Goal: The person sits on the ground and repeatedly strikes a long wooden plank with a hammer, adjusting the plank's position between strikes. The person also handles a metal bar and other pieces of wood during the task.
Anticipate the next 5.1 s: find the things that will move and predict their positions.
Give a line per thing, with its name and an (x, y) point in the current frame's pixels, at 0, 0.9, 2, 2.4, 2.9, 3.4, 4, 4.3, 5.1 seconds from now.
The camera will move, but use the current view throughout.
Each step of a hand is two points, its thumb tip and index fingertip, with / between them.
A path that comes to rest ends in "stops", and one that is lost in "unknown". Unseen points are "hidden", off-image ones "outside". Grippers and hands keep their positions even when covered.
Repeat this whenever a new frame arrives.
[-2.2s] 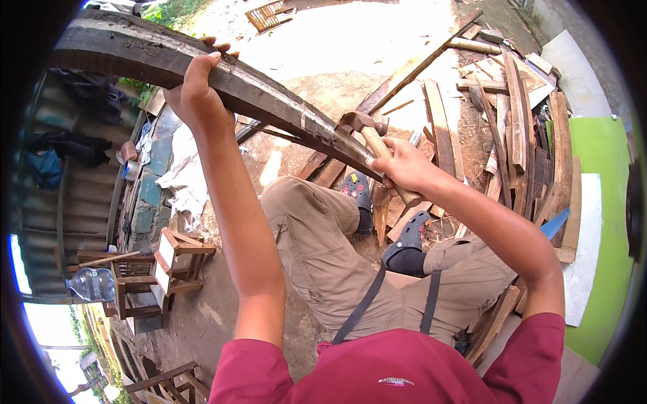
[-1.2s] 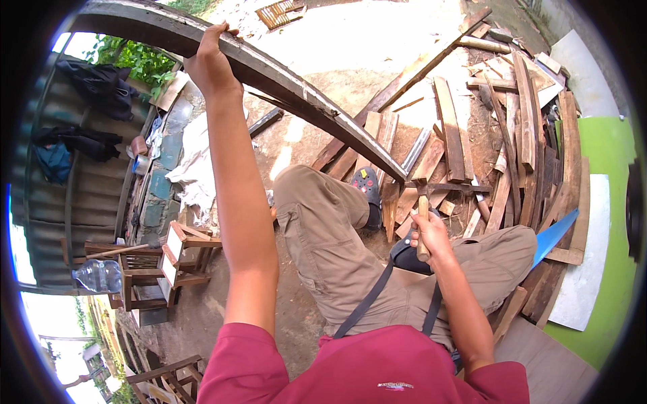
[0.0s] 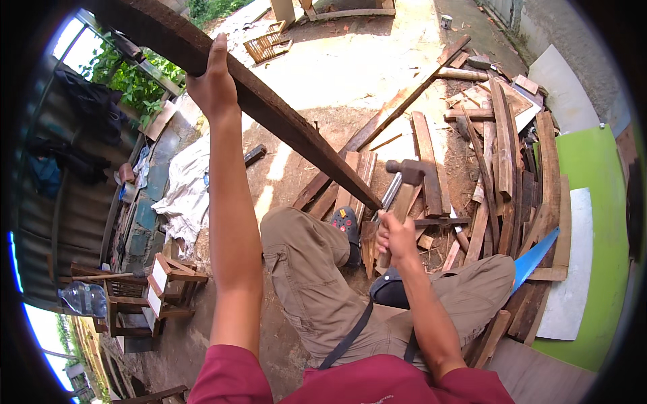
long dark plank with white stripe: (268, 109) (275, 120) (331, 111) (323, 106) (298, 113) (273, 130) (252, 211) (285, 165) (444, 185)
claw hammer with wooden handle: (401, 202) (409, 229) (438, 249) stops
rusty nail: (316, 126) hidden (354, 82) hidden hidden hidden hidden hidden hidden
left hand: (218, 35)/(210, 41) (218, 38)/(210, 48) outside/(303, 6) (265, 1)/(265, 12) (207, 30)/(231, 30) (205, 79)/(201, 94) (163, 207)/(168, 209) (208, 247)/(224, 252) (380, 192)/(383, 150)
right hand: (380, 210)/(386, 224) (402, 233)/(411, 242) (346, 97)/(352, 89) (456, 193)/(461, 195) (456, 238)/(459, 237) (413, 191)/(413, 193) (346, 191)/(328, 192) (400, 173)/(378, 167) (528, 207)/(519, 189)

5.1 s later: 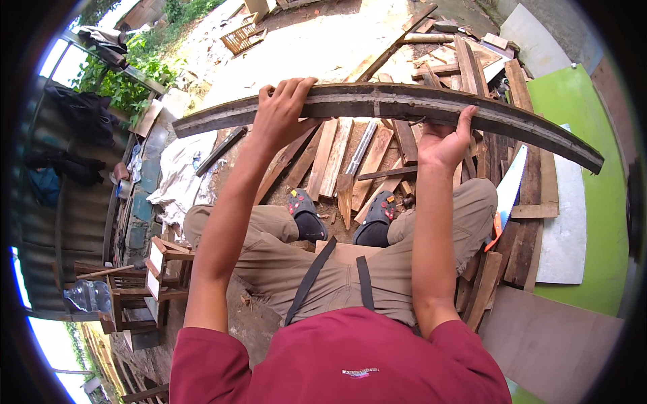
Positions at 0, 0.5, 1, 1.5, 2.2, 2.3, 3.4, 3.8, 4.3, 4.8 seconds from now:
long dark plank with white stripe: (376, 101) (416, 108) (355, 82) (338, 104) (354, 119) (357, 123) (352, 123) (355, 154) (354, 163) (353, 165)
left hand: (322, 120)/(315, 81) (367, 144)/(346, 118) (367, 163)/(342, 155) (348, 144)/(332, 148) (358, 137)/(350, 148) (363, 138)/(355, 150) (353, 146)/(351, 164) (359, 196)/(351, 211) (343, 189)/(338, 197) (347, 182)/(344, 188)
right hand: (473, 109)/(465, 101) (457, 91)/(466, 80) (343, 59)/(354, 54) (323, 52)/(337, 54) (342, 67)/(348, 76) (351, 70)/(356, 76) (342, 89)/(348, 94) (352, 136)/(359, 142) (393, 165)/(403, 164) (416, 176)/(421, 163)

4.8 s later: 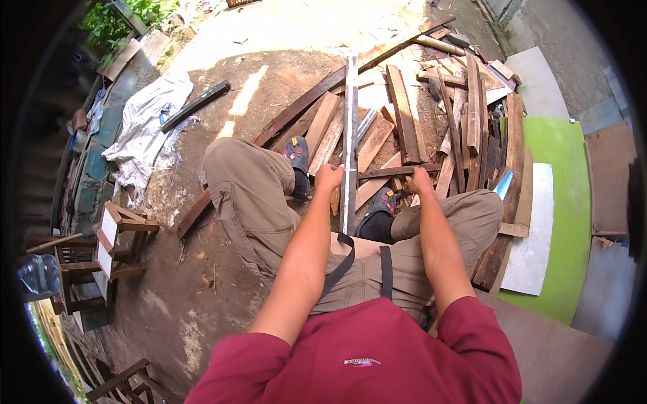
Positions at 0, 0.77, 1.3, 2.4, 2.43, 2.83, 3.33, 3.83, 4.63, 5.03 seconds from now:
claw hammer with wooden handle: (409, 190) (401, 186) (414, 183) (321, 187) (319, 188) (290, 192) (308, 191) (319, 194) (359, 171) (377, 147)
left hand: (343, 166)/(337, 171) (327, 161)/(323, 165) (334, 158)/(333, 166) (329, 171)/(329, 174) (326, 172)/(326, 176) (297, 174)/(298, 177) (311, 176)/(313, 182) (321, 178)/(322, 182) (355, 157)/(363, 165) (341, 162)/(343, 166)
right hand: (409, 172)/(416, 162) (399, 188)/(402, 189) (407, 188)/(413, 188) (394, 180)/(396, 186) (392, 179)/(395, 185) (395, 184)/(402, 188) (395, 193)/(400, 194) (355, 174)/(358, 173) (355, 177)/(355, 152) (366, 152)/(369, 151)

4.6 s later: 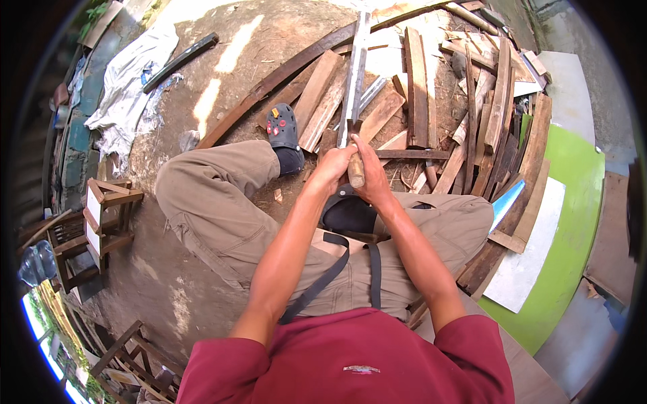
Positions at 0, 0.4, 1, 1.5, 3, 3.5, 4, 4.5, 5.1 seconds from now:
claw hammer with wooden handle: (356, 162) (382, 129) (367, 119) (363, 112) (362, 115) (368, 111) (369, 112) (365, 110) (365, 117)
small wooden block: (343, 155) (341, 157) (344, 161) (345, 160) (354, 153) (358, 150) (352, 146) (352, 145) (346, 143)
left hand: (353, 145)/(361, 155) (337, 144)/(338, 146) (346, 168)/(334, 159) (348, 170)/(337, 162) (362, 157)/(355, 155) (366, 160)/(355, 140) (354, 158)/(350, 135) (354, 158)/(348, 136) (328, 106)/(334, 114)
right hand: (350, 167)/(353, 139) (369, 133)/(372, 132) (360, 105)/(360, 113) (344, 82)/(353, 97) (354, 80)/(357, 88) (362, 78)/(362, 89) (357, 70)/(358, 81) (368, 66)/(361, 85) (372, 80)/(369, 90)

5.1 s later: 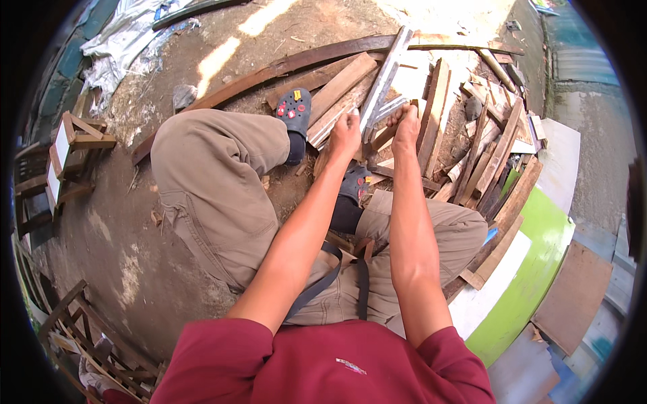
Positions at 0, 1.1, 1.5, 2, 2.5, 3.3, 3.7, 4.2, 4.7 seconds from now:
long dark plank with white stripe: (371, 111) (362, 119) (363, 125) (361, 123) (367, 120) (367, 120) (367, 120) (362, 124) (361, 122)
claw hammer with wooden handle: (387, 133) (384, 144) (384, 136) (380, 139) (381, 150) (379, 175) (386, 161) (386, 155) (381, 170)
left hand: (356, 109)/(355, 118) (345, 174)/(340, 147) (349, 169)/(354, 145) (348, 152)/(351, 137) (369, 133)/(374, 142) (365, 156)/(376, 170) (353, 150)/(359, 153) (345, 161)/(342, 145) (351, 155)/(340, 169)
right hand: (408, 101)/(401, 110) (416, 114)/(409, 119) (415, 98)/(409, 105) (410, 109)/(404, 116) (395, 136)/(382, 143) (395, 168)/(381, 179) (423, 142)/(411, 154) (427, 126)/(416, 138) (420, 161)/(412, 170)

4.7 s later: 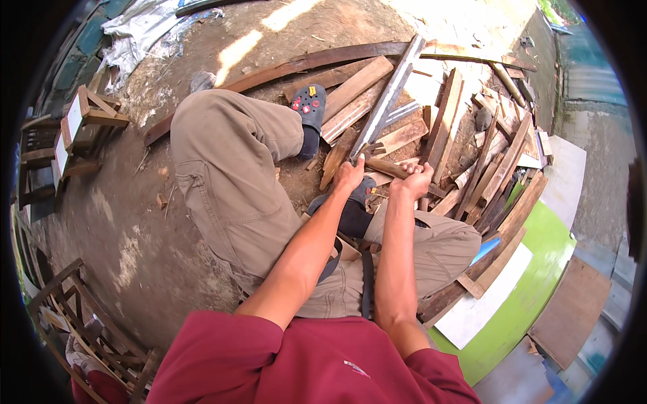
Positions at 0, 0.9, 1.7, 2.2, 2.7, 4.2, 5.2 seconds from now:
long dark plank with white stripe: (374, 123) (386, 126) (386, 126) (386, 126) (366, 122) (363, 136) (381, 140)
claw hammer with wooden handle: (391, 170) (437, 222) (420, 208) (417, 208) (417, 205) (422, 227) (410, 225)
small wooden block: hidden hidden (371, 157) (371, 157) (356, 149) hidden hidden
left hand: (363, 155)/(350, 169) (405, 153)/(407, 145) (361, 169)/(357, 168) (398, 135)/(390, 129) (358, 154)/(341, 139) (360, 177)/(338, 150) (380, 118)/(377, 110)
right hand: (429, 164)/(421, 171) (494, 243)/(476, 256) (442, 195)/(432, 202) (432, 191)/(422, 198) (427, 190)/(411, 196) (455, 242)/(442, 250) (431, 218)/(418, 229)

